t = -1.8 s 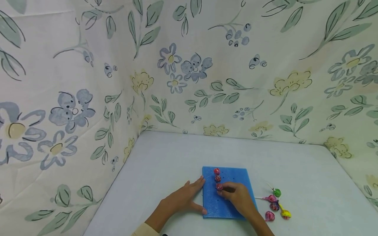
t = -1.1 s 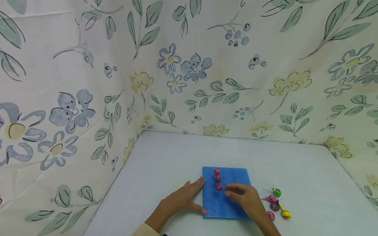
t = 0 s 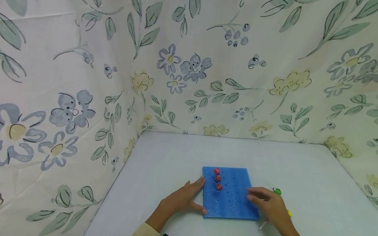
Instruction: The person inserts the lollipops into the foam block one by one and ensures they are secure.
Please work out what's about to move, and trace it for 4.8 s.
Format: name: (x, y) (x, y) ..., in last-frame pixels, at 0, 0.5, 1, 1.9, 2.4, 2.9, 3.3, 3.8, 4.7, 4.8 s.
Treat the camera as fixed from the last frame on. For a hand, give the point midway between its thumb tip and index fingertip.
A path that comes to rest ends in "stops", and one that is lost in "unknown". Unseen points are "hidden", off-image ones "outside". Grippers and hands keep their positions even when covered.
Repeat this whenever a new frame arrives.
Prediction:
yellow lollipop: (289, 213) hidden hidden (285, 214) (286, 211) (288, 208) (290, 205) (287, 200) (275, 191) (272, 190)
right hand: (247, 194) (261, 197) (273, 201) (286, 208) (285, 214) unknown

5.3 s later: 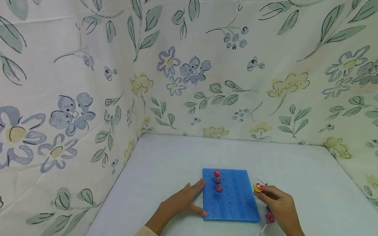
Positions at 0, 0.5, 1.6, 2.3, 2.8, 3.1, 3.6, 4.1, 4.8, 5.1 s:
yellow lollipop: (258, 187) (249, 187) (232, 192) (223, 193) (222, 192) (222, 192) (221, 195) stops
right hand: (256, 191) (247, 191) (229, 197) (221, 199) (220, 198) (220, 198) (219, 200) (218, 202) (223, 200) (230, 200)

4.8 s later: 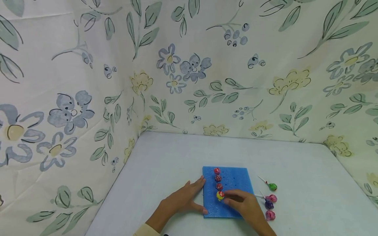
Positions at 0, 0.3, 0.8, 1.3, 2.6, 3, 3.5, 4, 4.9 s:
pink lollipop with red top: (270, 216) (270, 216) (270, 216) (270, 216) (270, 216) (270, 216) (270, 216) (269, 216) (272, 205)
right hand: (223, 198) (230, 198) (244, 199) (257, 201) (268, 211) (270, 212) (270, 218) (269, 218) (268, 204)

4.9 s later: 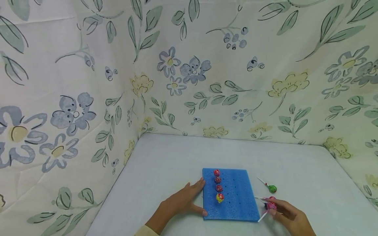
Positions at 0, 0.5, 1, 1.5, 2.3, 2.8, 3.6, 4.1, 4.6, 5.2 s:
pink lollipop with red top: (271, 206) (272, 199) (264, 198) (255, 190) (245, 181) (236, 175) (228, 168) (226, 168) (225, 172) (225, 173)
right hand: (268, 206) (269, 196) (261, 197) (255, 195) (243, 186) (234, 180) (228, 173) (226, 173) (225, 176) (225, 177)

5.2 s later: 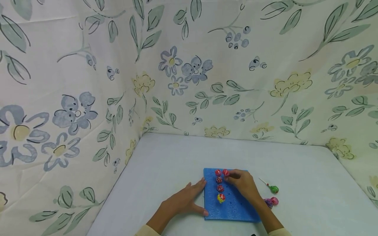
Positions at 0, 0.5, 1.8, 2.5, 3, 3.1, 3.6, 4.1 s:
right hand: (226, 177) (230, 176) (257, 185) (268, 195) (271, 198) (270, 199) (269, 200) (267, 205)

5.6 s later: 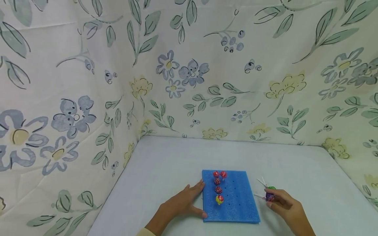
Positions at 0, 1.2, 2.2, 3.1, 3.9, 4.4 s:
purple lollipop: (269, 196) (265, 190) (242, 181) (231, 179) (227, 181) (226, 183)
right hand: (266, 197) (260, 193) (238, 187) (228, 186) stops

